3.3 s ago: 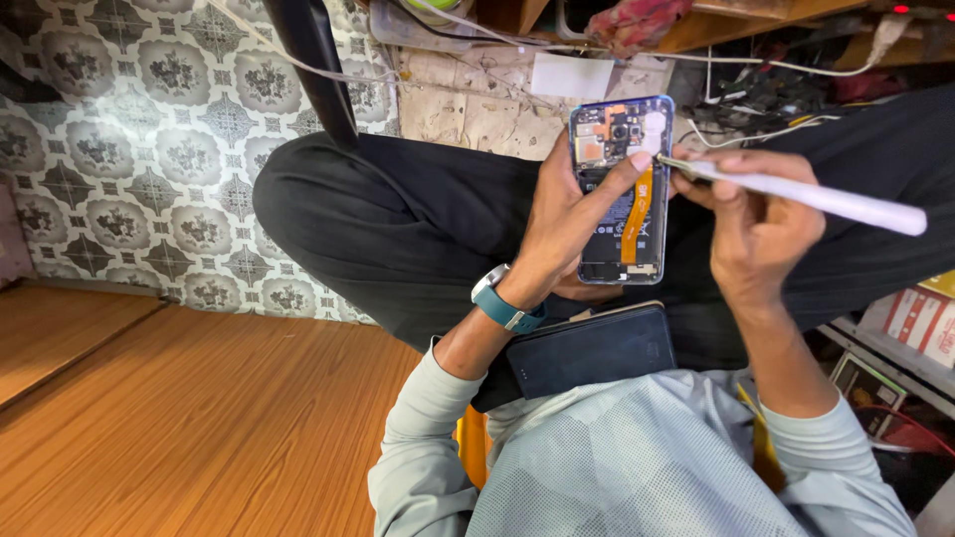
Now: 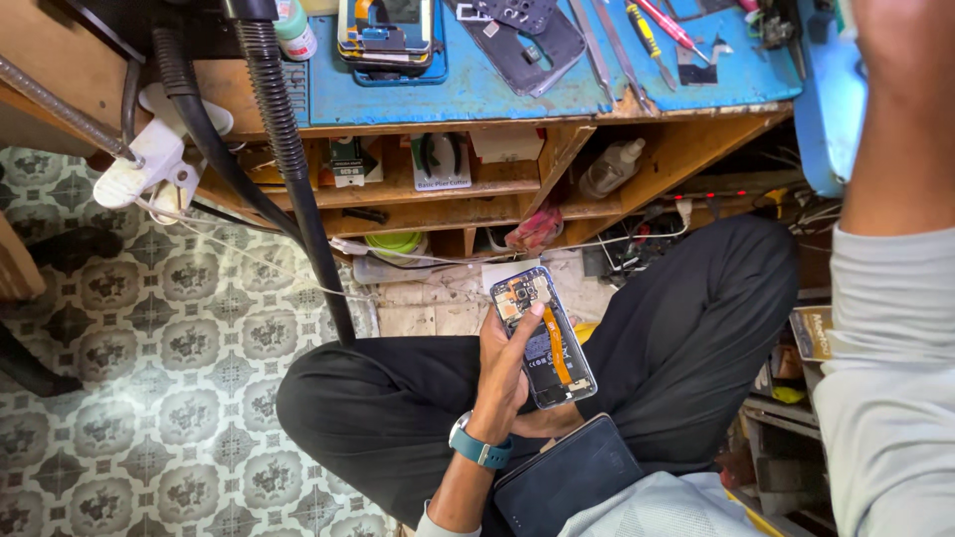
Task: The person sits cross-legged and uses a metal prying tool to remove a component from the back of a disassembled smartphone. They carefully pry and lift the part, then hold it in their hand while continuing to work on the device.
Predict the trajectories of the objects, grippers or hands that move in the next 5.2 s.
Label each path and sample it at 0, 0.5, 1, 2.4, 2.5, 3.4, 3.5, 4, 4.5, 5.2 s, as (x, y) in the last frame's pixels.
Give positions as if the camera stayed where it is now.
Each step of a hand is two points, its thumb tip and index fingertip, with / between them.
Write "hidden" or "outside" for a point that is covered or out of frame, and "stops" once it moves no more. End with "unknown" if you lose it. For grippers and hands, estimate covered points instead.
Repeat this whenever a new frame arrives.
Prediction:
opened blue smartphone: (543, 337) (550, 350) (546, 367) (561, 327) (560, 329) (538, 302) (536, 302) (537, 305) (540, 309) (560, 335)
phone circuit board: (521, 295) (526, 308) (524, 323) (546, 288) (545, 289) (518, 291) (514, 293) (514, 298) (514, 305) (533, 301)
left hand: (538, 305)/(534, 291) (539, 319)/(525, 290) (532, 333)/(530, 308) (515, 300)/(549, 288) (513, 304)/(545, 291) (484, 308)/(495, 264) (481, 312)/(494, 269) (479, 325)/(514, 285) (479, 323)/(502, 279) (541, 346)/(518, 278)

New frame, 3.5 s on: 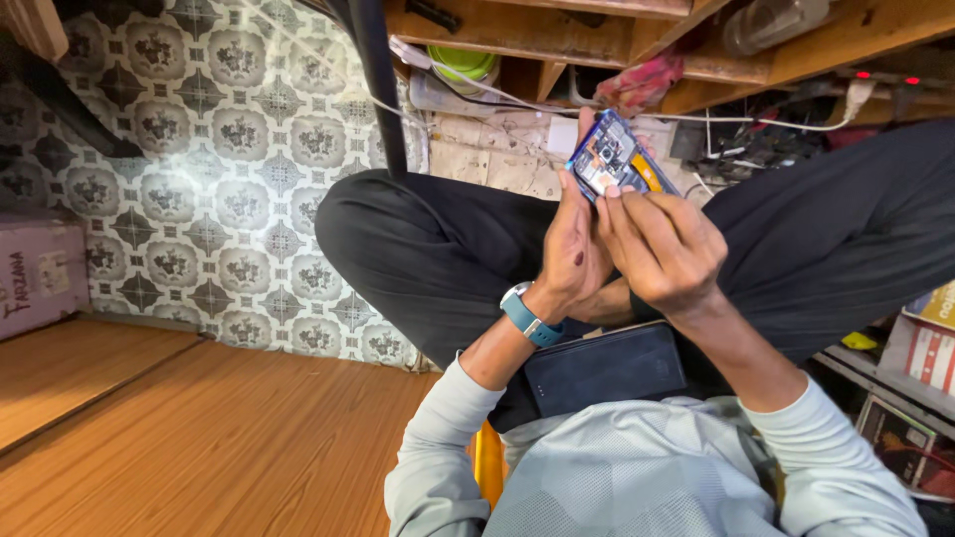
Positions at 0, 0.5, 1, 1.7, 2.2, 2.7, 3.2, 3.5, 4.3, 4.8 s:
opened blue smartphone: (630, 172) (629, 176) (632, 182) (648, 220) (650, 217) (655, 226) (654, 222) (634, 225) (615, 224) (616, 224)
phone circuit board: (606, 154) (602, 159) (600, 169) (628, 169) (646, 167) (654, 173) (654, 170) (640, 184) (607, 181) (607, 183)
left hand: (558, 167)/(589, 115) (550, 183)/(607, 143) (551, 181)/(595, 132) (620, 227)/(617, 134) (630, 209)/(609, 117) (638, 206)/(633, 130) (638, 204)/(630, 126) (616, 170)/(631, 157) (577, 162)/(606, 171) (577, 161)/(609, 165)
right hand: (611, 199)/(615, 195) (610, 203)/(619, 196) (624, 213)/(618, 210) (671, 200)/(664, 163) (675, 202)/(686, 170) (683, 201)/(692, 173) (698, 190)/(683, 180) (670, 211)/(661, 205) (647, 210)/(635, 192) (644, 208)/(636, 197)

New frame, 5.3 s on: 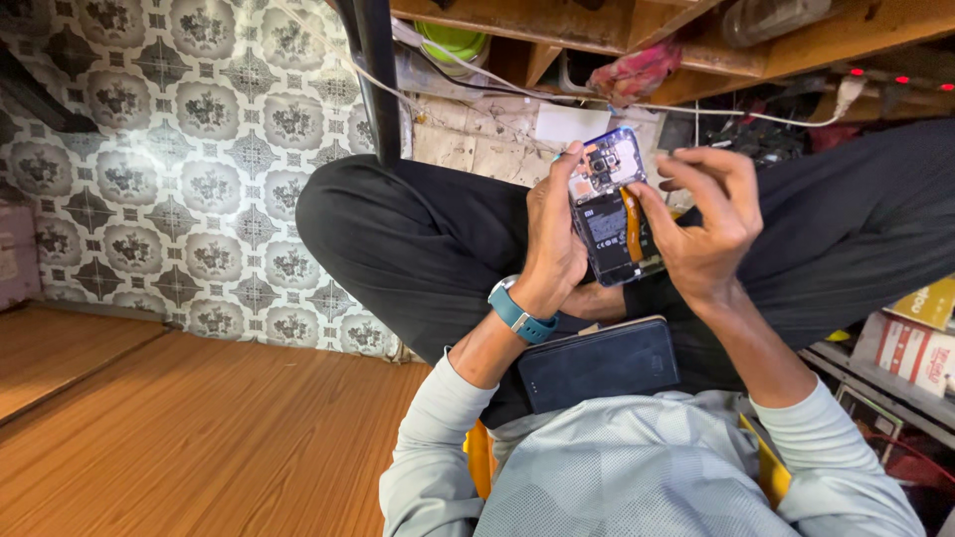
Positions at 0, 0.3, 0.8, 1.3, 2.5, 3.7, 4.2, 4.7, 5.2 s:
opened blue smartphone: (612, 207) (608, 206) (606, 203) (605, 206) (628, 207) (639, 239) (626, 233) (613, 210) (611, 210)
phone circuit board: (604, 166) (600, 164) (600, 162) (601, 165) (624, 162) (656, 181) (695, 159) (677, 168) (667, 166)
left hand: (573, 148)/(605, 152) (569, 147)/(600, 151) (567, 147)/(597, 147) (571, 153)/(599, 151) (579, 144)/(625, 152) (596, 152)/(674, 151) (586, 141)/(682, 163) (545, 134)/(626, 114) (543, 133)/(625, 112)
right hand: (638, 185)/(664, 164) (637, 182)/(648, 168) (640, 189)/(643, 172) (636, 180)/(645, 178) (663, 194)/(671, 180) (692, 191)/(686, 185) (744, 164)/(744, 151) (712, 186)/(696, 169) (701, 180)/(687, 163)

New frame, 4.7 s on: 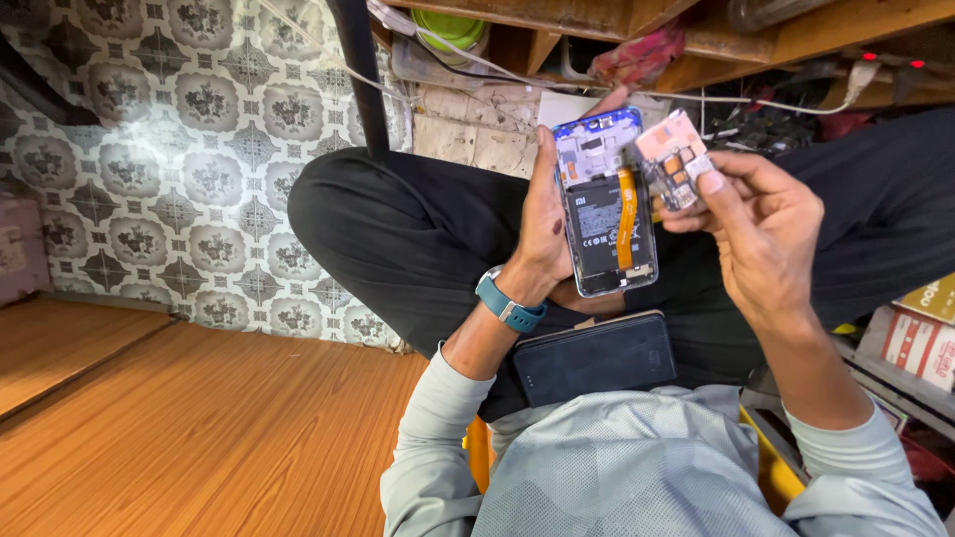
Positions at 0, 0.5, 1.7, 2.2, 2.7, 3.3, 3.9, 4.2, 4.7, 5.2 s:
phone circuit board: (673, 160) (663, 157) (667, 153) (675, 149) (672, 151) (675, 146) (677, 145) (699, 140) (715, 133) (731, 137)
right hand: (708, 178)/(693, 160) (697, 171)/(684, 154) (699, 169)/(696, 149) (709, 165)/(702, 147) (705, 166)/(697, 148) (705, 166)/(697, 149) (705, 166)/(696, 146) (711, 167)/(714, 152) (712, 166)/(704, 155) (719, 173)/(730, 160)

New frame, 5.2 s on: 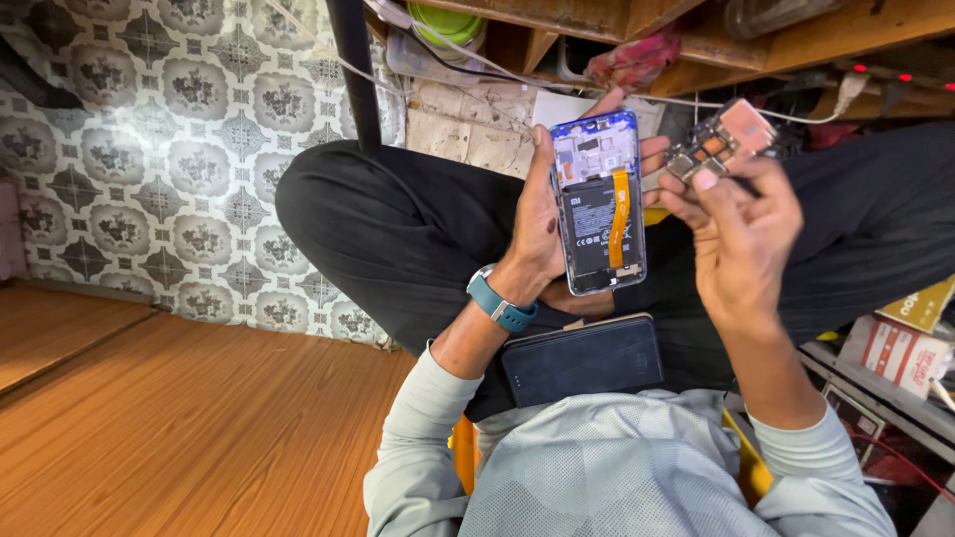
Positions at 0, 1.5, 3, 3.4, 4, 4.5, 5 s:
phone circuit board: (719, 145) (621, 203) (617, 202) (618, 203) (619, 204) (634, 222) (674, 143)
left hand: (529, 126)/(617, 93) (547, 127)/(621, 104) (540, 128)/(614, 103) (541, 128)/(616, 105) (542, 129)/(618, 106) (547, 128)/(624, 109) (545, 139)/(614, 124)
right hand: (707, 181)/(718, 168) (643, 217)/(647, 211) (645, 215)/(646, 208) (646, 216)/(652, 212) (646, 216)/(655, 218) (676, 216)/(686, 224) (710, 169)/(706, 157)

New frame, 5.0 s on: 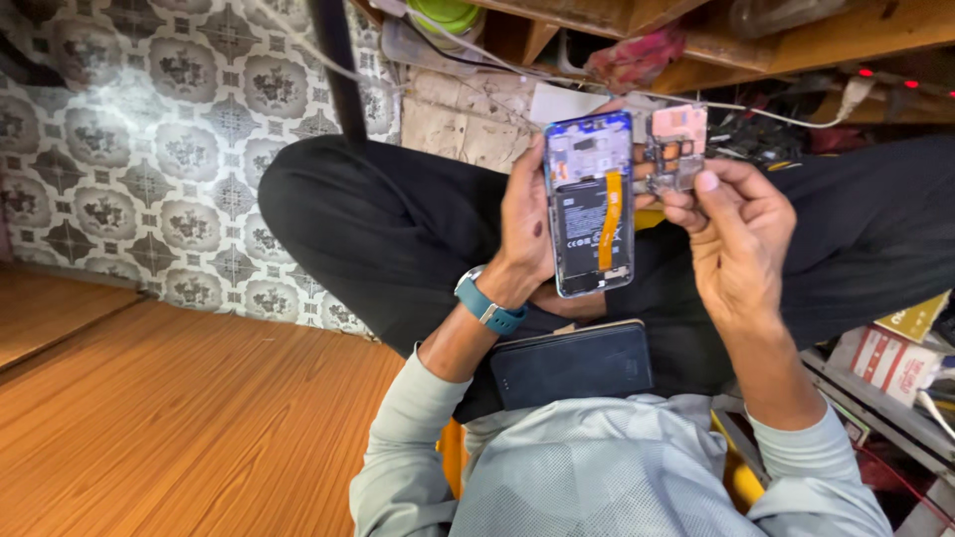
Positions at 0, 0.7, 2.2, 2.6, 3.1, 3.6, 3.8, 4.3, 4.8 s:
phone circuit board: (671, 149) (683, 145) (710, 133) stops
left hand: (539, 141)/(610, 128) (536, 133)/(612, 115) (545, 121)/(631, 101) (544, 119)/(634, 104) (543, 119)/(634, 107) (543, 121)/(628, 101) (541, 119)/(631, 103) (541, 121)/(630, 108) (542, 119)/(634, 110)
right hand: (706, 177)/(703, 165) (692, 183)/(699, 159) (701, 166)/(724, 141) (706, 165)/(722, 144) (705, 165)/(718, 144) stops

